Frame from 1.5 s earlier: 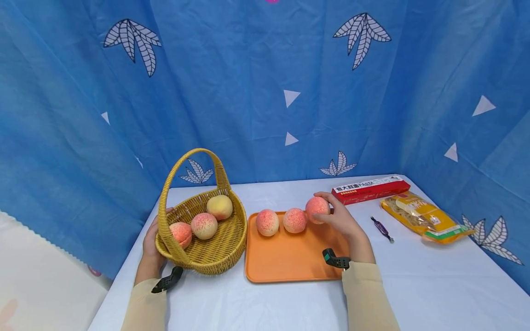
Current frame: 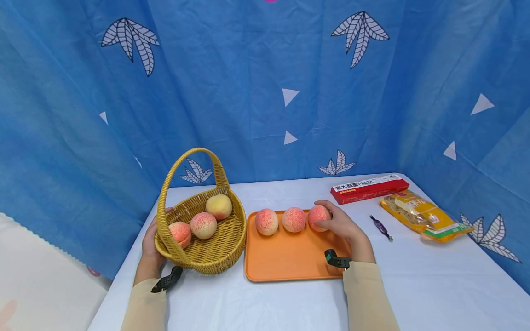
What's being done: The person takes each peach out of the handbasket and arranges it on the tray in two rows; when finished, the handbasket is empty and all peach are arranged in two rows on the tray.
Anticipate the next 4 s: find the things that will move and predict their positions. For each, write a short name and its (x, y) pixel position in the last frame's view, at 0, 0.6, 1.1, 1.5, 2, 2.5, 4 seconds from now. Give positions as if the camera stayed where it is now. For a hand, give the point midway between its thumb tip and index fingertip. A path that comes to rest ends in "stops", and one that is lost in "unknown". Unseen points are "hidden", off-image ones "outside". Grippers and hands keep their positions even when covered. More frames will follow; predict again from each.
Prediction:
right hand: (315, 214) (315, 209) (308, 199) (293, 200) (275, 204) (256, 209) (214, 216)

